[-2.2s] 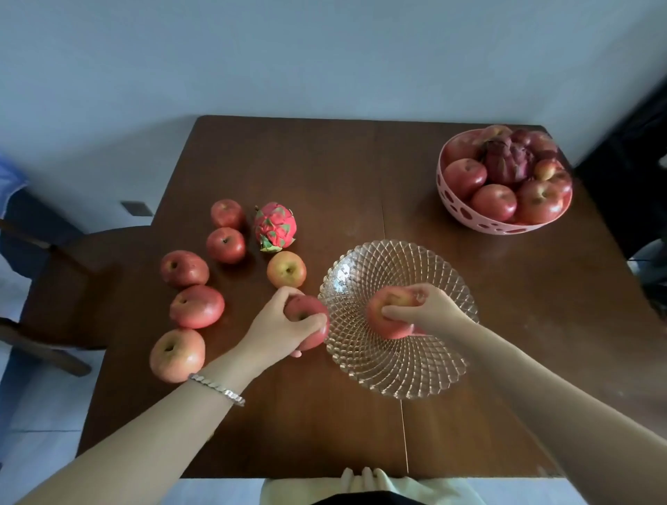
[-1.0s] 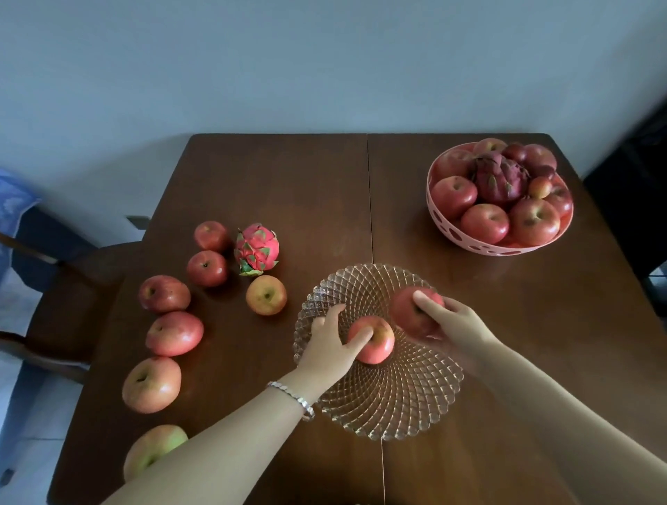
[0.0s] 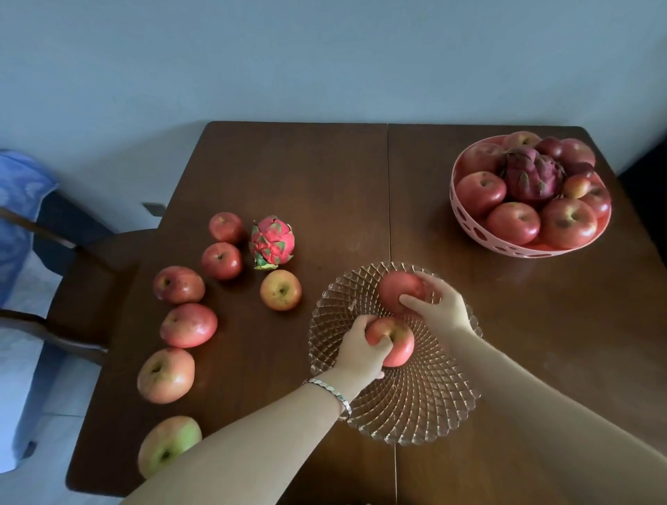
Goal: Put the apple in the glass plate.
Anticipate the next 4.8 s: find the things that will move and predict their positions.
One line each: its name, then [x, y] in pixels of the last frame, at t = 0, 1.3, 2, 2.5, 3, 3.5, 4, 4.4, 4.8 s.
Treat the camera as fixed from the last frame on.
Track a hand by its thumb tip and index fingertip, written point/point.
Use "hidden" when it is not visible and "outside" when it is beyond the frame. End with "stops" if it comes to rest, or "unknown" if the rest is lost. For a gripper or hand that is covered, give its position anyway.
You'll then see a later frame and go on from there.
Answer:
small yellow apple: [280, 291] [288, 291] [409, 312] [434, 312] [429, 310] [423, 307] [434, 314] stops
large pale orange apple: [166, 376] [166, 376] [166, 376] [166, 376] [166, 376] [166, 376] [170, 373] [165, 375] [242, 356]
green-yellow apple: [169, 446] [169, 446] [169, 446] [169, 446] [169, 446] [169, 446] [169, 446] [167, 446] [321, 376]
left hand: [387, 336]/[380, 315] [287, 302]/[293, 260] [417, 345]/[407, 282] [397, 335]/[381, 328] [398, 334]/[368, 299] [364, 326]/[352, 303] [186, 380]/[155, 350] [189, 383]/[158, 356] [272, 367]/[245, 323]
right hand: [400, 300]/[413, 272] [388, 292]/[379, 280] [399, 302]/[417, 283] [428, 312]/[444, 289] [433, 297]/[447, 285] [400, 304]/[398, 287] [188, 447]/[207, 388] [159, 479]/[191, 418] [301, 397]/[318, 339]

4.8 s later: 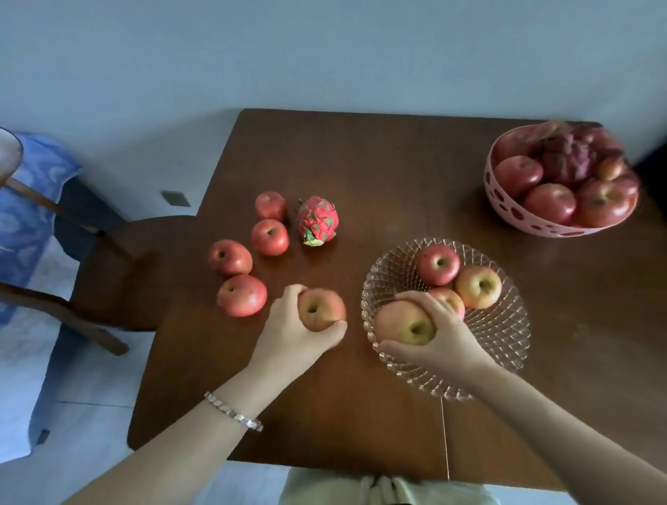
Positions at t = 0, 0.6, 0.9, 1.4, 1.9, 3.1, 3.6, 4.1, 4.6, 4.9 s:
large pale orange apple: [321, 310] [433, 317] [435, 341] [456, 354] [464, 360] hidden [467, 365] stops
green-yellow apple: [403, 325] [489, 325] [489, 328] [491, 330] [492, 328] stops
pinkish-red apple: [242, 296] [242, 296] [242, 296] [242, 296] [242, 296] [190, 263] [283, 255] [359, 277] [355, 305] [359, 308]
dark red apple: [230, 258] [230, 258] [230, 258] [230, 258] [230, 258] [229, 259] [382, 276] [405, 332] [402, 335] [401, 336]
left hand: [346, 322]/[314, 285] [456, 339]/[428, 293] [460, 365]/[429, 309] [471, 377]/[447, 328] [466, 341]/[440, 312] [215, 263]/[174, 243] [308, 266]/[279, 230] [384, 295]/[356, 251] [384, 319]/[347, 277] [386, 321]/[350, 279]
right hand: [378, 348]/[391, 297] [466, 339]/[498, 305] [467, 347]/[497, 293] [487, 357]/[494, 303] [501, 349]/[486, 290] [231, 277]/[210, 237] [368, 301]/[371, 244] [417, 353]/[380, 309] [410, 358]/[380, 302] [388, 354]/[401, 306]

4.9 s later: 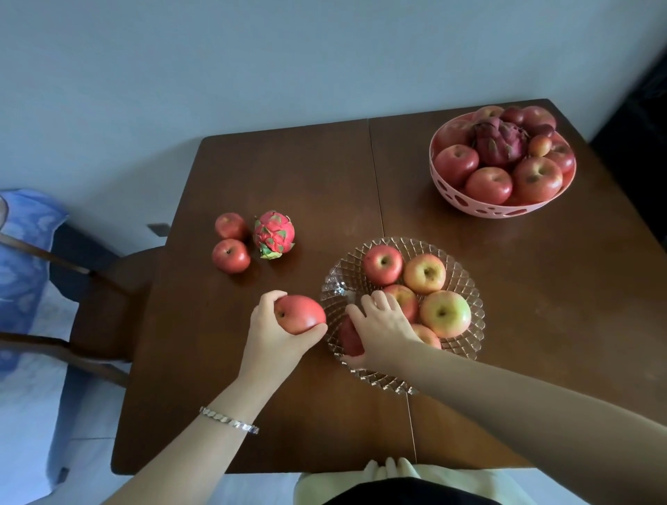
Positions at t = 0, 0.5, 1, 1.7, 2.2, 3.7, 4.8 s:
red apple: [382, 264] [382, 264] [382, 264] [376, 264] hidden [398, 259] [398, 259]
pinkish-red apple: [299, 314] [353, 281] [360, 296] [356, 292] [355, 286] stops
dark red apple: [353, 335] [361, 343] [369, 335] stops
round red apple: [231, 256] [231, 256] [231, 256] [231, 256] [233, 252] [328, 276] [406, 306]
small red apple: [230, 227] [230, 227] [230, 227] [230, 227] [230, 227] [400, 256] [384, 265]
left hand: [326, 323]/[290, 288] [372, 299]/[349, 260] [368, 299]/[352, 268] [373, 297]/[353, 269] [244, 246]/[224, 224] [345, 281]/[320, 240] [434, 306]/[381, 292]
right hand: [340, 354]/[351, 307] [347, 385]/[360, 328] [373, 310]/[373, 294] [364, 273]/[370, 245] [311, 241]/[308, 233] [376, 271]/[401, 238] [379, 261]/[372, 242]

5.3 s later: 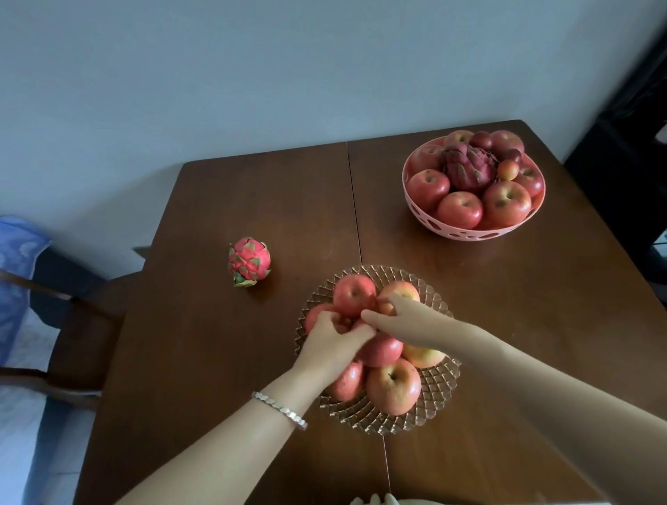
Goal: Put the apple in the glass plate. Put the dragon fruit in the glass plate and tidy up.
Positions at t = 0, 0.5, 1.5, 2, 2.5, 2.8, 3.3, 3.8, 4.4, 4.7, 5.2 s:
round red apple: [379, 345] [369, 338] [370, 334] [370, 334] [370, 334] [366, 319] [357, 324] [352, 320] [351, 320] [350, 318] [356, 308]
small red apple: [354, 295] [354, 296] [365, 285] [365, 285] [365, 285] [365, 285] [365, 285] [365, 285] [377, 283] [370, 275] [375, 273]
bright pink dragon fruit: [249, 261] [249, 261] [275, 242] [426, 262] [440, 307] [426, 319] [411, 322] [397, 331] stops
patterned glass plate: [378, 349] [378, 349] [378, 349] [378, 349] [375, 341] [372, 335] stops
left hand: [375, 328]/[351, 318] [346, 301]/[344, 277] [291, 245]/[263, 232] [314, 281]/[281, 279] [301, 297]/[296, 308] [381, 318]/[348, 275] [378, 336]/[356, 294] [367, 340]/[365, 281] [367, 340]/[366, 279] [368, 339]/[351, 279] [367, 332]/[362, 268]
right hand: [360, 311]/[375, 307] [346, 341]/[383, 324] [332, 248]/[342, 235] [414, 252]/[420, 253] [430, 302]/[429, 296] [415, 316]/[426, 307] [386, 309]/[416, 306] [383, 293]/[419, 317] [360, 280]/[383, 269] [369, 257]/[382, 286] [372, 265]/[385, 270]

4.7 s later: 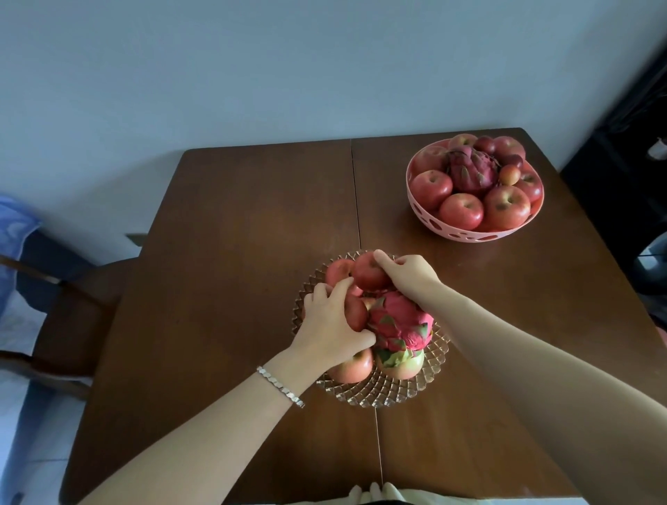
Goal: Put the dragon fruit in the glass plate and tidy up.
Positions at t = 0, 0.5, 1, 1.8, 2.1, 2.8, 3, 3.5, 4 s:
bright pink dragon fruit: [400, 324] [400, 324] [401, 312] [409, 299] [407, 302] [408, 309] [403, 301] stops
patterned glass plate: [371, 328] [371, 328] [371, 328] [371, 328] [371, 328] [371, 328] [372, 329] [360, 294] [336, 203]
left hand: [369, 331]/[355, 273] [368, 325]/[365, 263] [376, 325]/[373, 259] [374, 338]/[382, 262] [379, 343]/[379, 268] [374, 310]/[342, 257] [354, 301]/[303, 275] [342, 266]/[297, 251] [315, 178]/[283, 172]
right hand: [372, 252]/[384, 281] [375, 260]/[386, 266] [384, 282]/[402, 269] [385, 292]/[431, 270] [385, 294]/[426, 274] [419, 277]/[460, 270] [424, 281]/[442, 291] [397, 242]/[408, 256] [371, 162]/[376, 176]

